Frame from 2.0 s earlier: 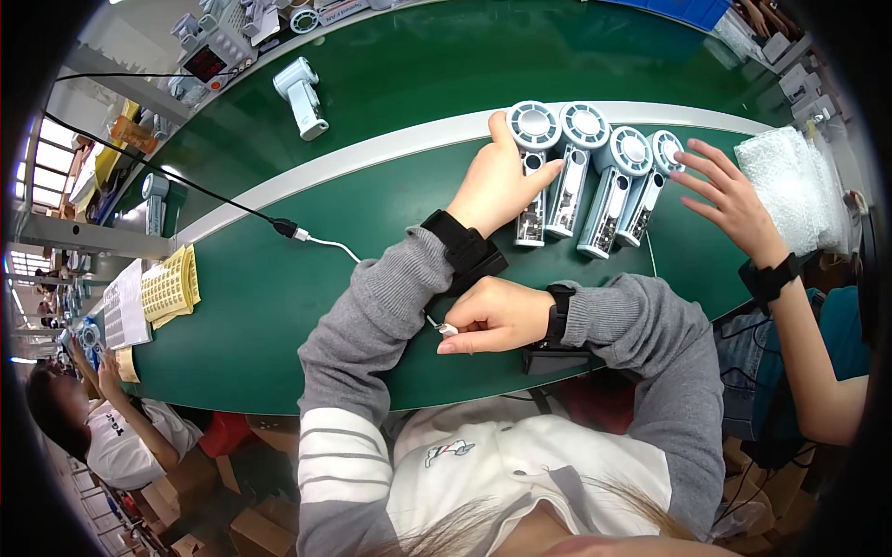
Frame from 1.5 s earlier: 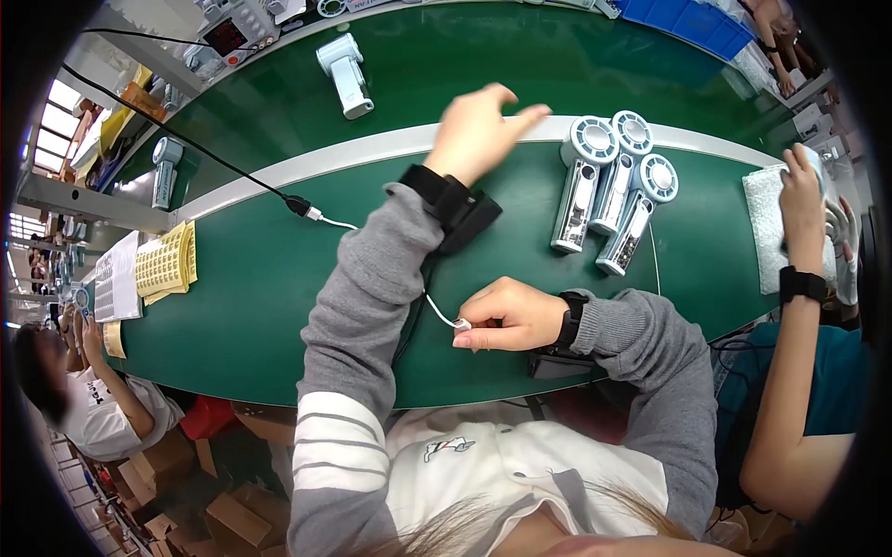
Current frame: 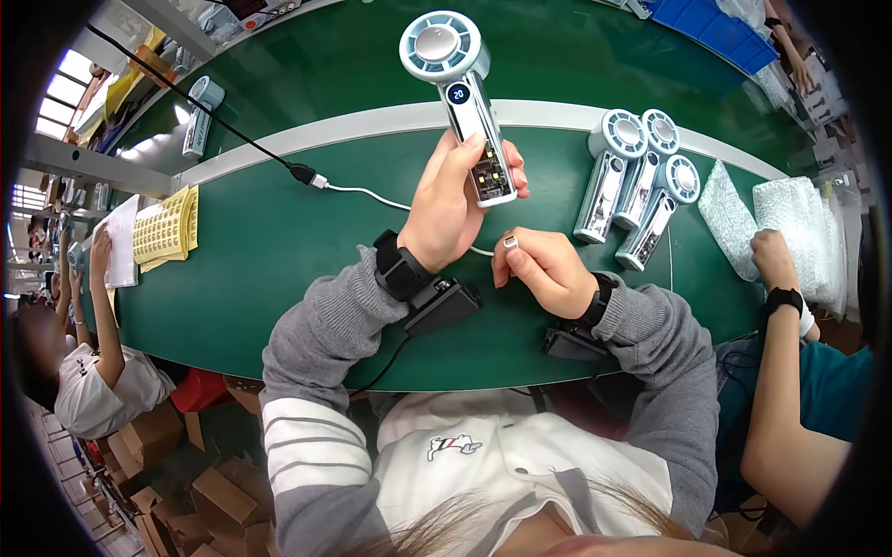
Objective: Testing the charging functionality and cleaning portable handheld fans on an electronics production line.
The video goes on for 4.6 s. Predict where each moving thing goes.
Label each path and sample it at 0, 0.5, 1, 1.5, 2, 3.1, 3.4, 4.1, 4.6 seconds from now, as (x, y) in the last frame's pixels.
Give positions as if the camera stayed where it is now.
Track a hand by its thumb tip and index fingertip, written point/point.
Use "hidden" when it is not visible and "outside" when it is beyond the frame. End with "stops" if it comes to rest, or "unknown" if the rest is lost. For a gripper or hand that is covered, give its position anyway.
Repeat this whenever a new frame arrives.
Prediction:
white charging cable: (390, 202) (410, 181) (401, 178) (433, 204) (425, 205) (355, 206) (377, 231) (379, 215) (338, 194)
light blue handheld fan: (464, 109) (459, 133) (452, 134) (179, 148) (119, 475) (587, 172) stops
light blue handheld fan: (199, 116) (199, 116) (199, 116) (199, 116) (199, 116) (199, 116) (199, 116) (293, 98) (297, 147)
left hand: (469, 133)/(498, 121) (487, 163)/(498, 139) (497, 158)/(484, 134) (116, 153)/(151, 53) unknown
right hand: (510, 250)/(503, 268) (526, 230)/(521, 252) (531, 215)/(529, 245) (506, 239)/(510, 266) (503, 245)/(509, 269) (417, 296)/(443, 298) (420, 286)/(442, 298) (443, 238)/(454, 262) (439, 242)/(452, 266)

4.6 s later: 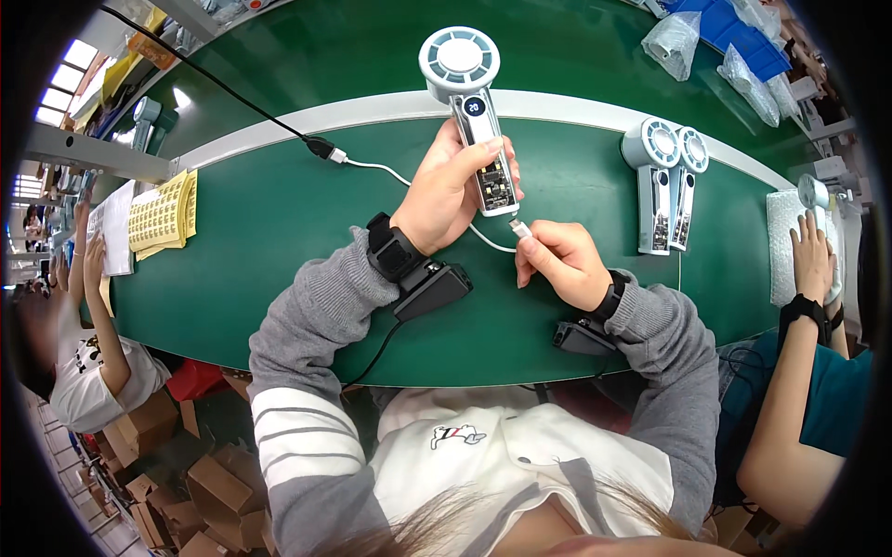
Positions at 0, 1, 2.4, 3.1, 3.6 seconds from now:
white charging cable: (401, 178) (477, 206) hidden (387, 209) (376, 203)
light blue handheld fan: (475, 120) (461, 130) (125, 447) (595, 165) (630, 179)
left hand: (492, 141)/(497, 115) (506, 153)/(487, 111) unknown
right hand: (521, 242)/(527, 267) (539, 219)/(536, 250) unknown

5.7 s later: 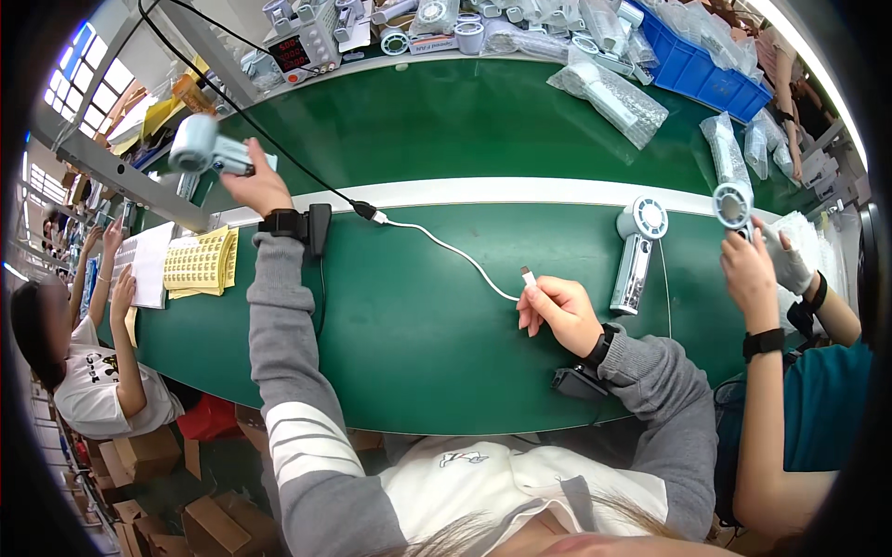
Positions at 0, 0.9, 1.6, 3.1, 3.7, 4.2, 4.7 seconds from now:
white charging cable: (463, 255) (487, 278) (423, 240) (456, 267) (460, 267) (479, 347) (456, 318)
light blue handheld fan: (217, 152) (463, 183) (472, 199) (264, 244) (261, 319) (673, 258) (651, 261)
left hand: (256, 139)/(242, 151) (477, 210)/(475, 173) (506, 234)/(486, 199) (219, 258)/(251, 146) (286, 317)/(204, 225) (631, 252)/(634, 192) (544, 191)/(529, 172)
right hand: (530, 288)/(522, 310) (531, 288)/(523, 310) (523, 296)/(520, 318) (511, 309)/(522, 335) (510, 304)/(519, 334) (490, 381)/(513, 382) (506, 364)/(516, 376)

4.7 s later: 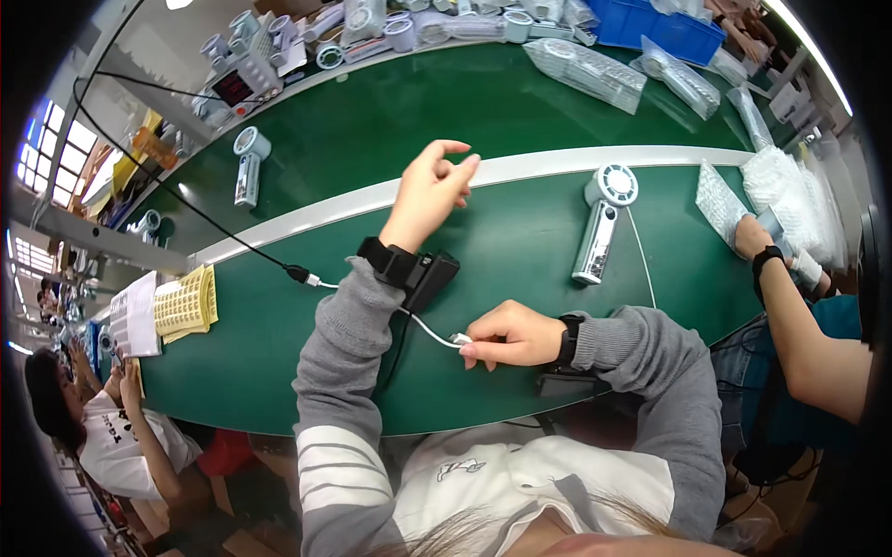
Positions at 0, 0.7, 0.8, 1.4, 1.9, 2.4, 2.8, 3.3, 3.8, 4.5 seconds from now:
white charging cable: (413, 316) (380, 281) (380, 280) (403, 283) (424, 290) (385, 257) (381, 270) (382, 265) (382, 263) (408, 262)
light blue handheld fan: (248, 166) (267, 144) (271, 142) (330, 166) (358, 193) (411, 220) (409, 216) (407, 217) (399, 218) (182, 287)
left hand: (482, 171)/(467, 155) (294, 162)/(265, 156) (291, 160)/(261, 157) (394, 183)/(395, 153) (400, 203)/(411, 192) (453, 234)/(465, 211) (437, 230)/(454, 205) (432, 232)/(448, 212) (448, 241)/(435, 212) (172, 337)/(161, 238)
right hand: (470, 356)/(485, 367) (465, 328)/(452, 330) (464, 330)/(452, 331) (474, 311)/(467, 319) (476, 306)/(471, 313) (485, 299)/(481, 308) (479, 304)/(485, 316) (476, 303)/(483, 316) (484, 278)/(488, 302) (475, 297)/(480, 310)

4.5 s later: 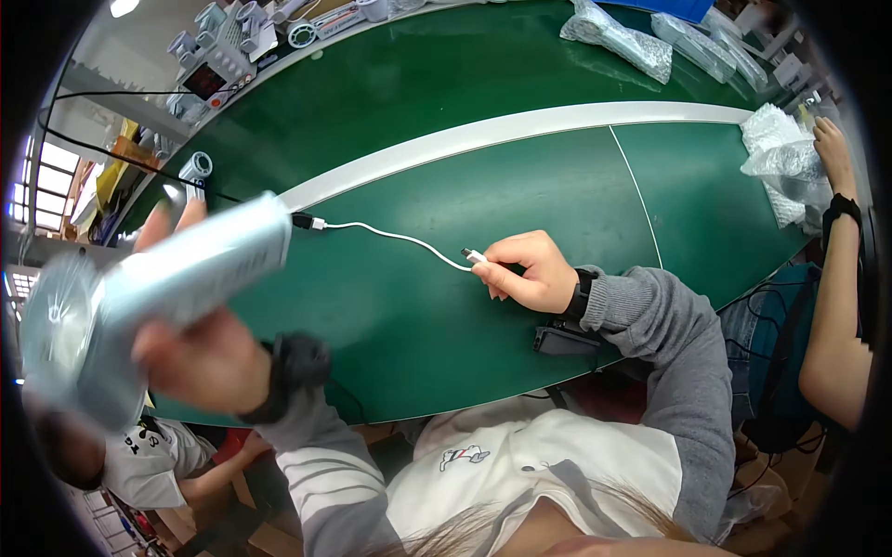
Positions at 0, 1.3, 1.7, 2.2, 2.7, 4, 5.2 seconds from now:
white charging cable: (404, 237) (440, 332) (396, 278) (361, 254) (381, 238) (352, 234) (368, 230)
light blue handheld fan: (153, 299) (610, 166) (598, 181) (598, 181) hidden hidden hidden
light blue handheld fan: (194, 178) (194, 178) (194, 178) (242, 145) (270, 150) (326, 167) (180, 457)
left hand: (144, 359)/(122, 251) (615, 182)/(591, 114) (472, 117)/(462, 101) (264, 150)/(247, 156) (361, 136)/(372, 127) (416, 185)/(381, 156) (125, 499)/(93, 461)
right hand: (481, 269)/(488, 283) (486, 370)/(498, 359) (456, 320)/(460, 321) (452, 274)/(444, 286) (449, 245)/(445, 260) (460, 216)/(478, 245) (432, 247)/(454, 266)

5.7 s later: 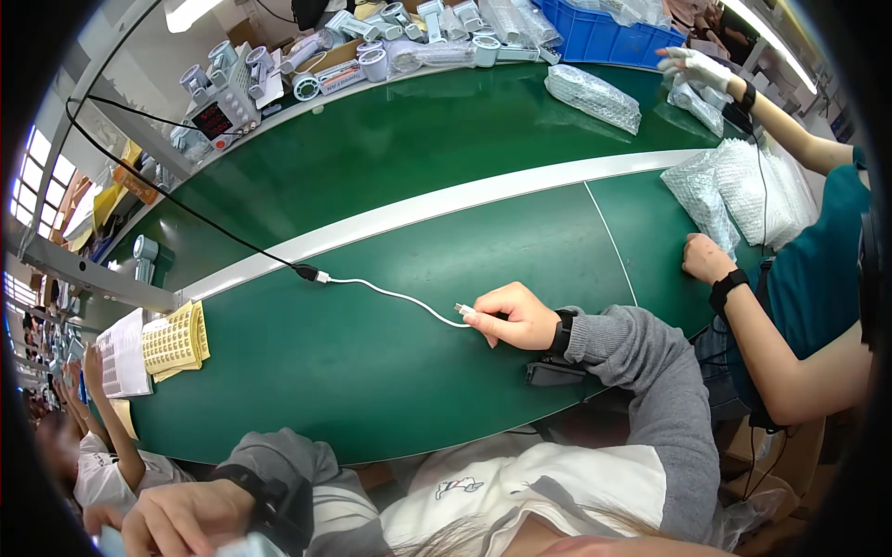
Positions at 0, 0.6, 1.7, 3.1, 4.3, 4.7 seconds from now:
white charging cable: (399, 295) (442, 337) (431, 335) (338, 289) (383, 274) (380, 275)
light blue handheld fan: (230, 547) (480, 217) (583, 209) stops
light blue handheld fan: (144, 259) (144, 259) (144, 259) (144, 259) (213, 198) (129, 249)
left hand: (134, 546)/(146, 550) (489, 207)/(453, 182) (482, 295)/(480, 263) (430, 254)/(443, 269) (218, 209)/(200, 219) (143, 229)/(141, 245)
right hand: (470, 320)/(488, 338) (472, 355)/(496, 358) (476, 350)/(489, 356) (455, 207)/(422, 217) (461, 198)/(454, 231) (451, 203)/(448, 234)

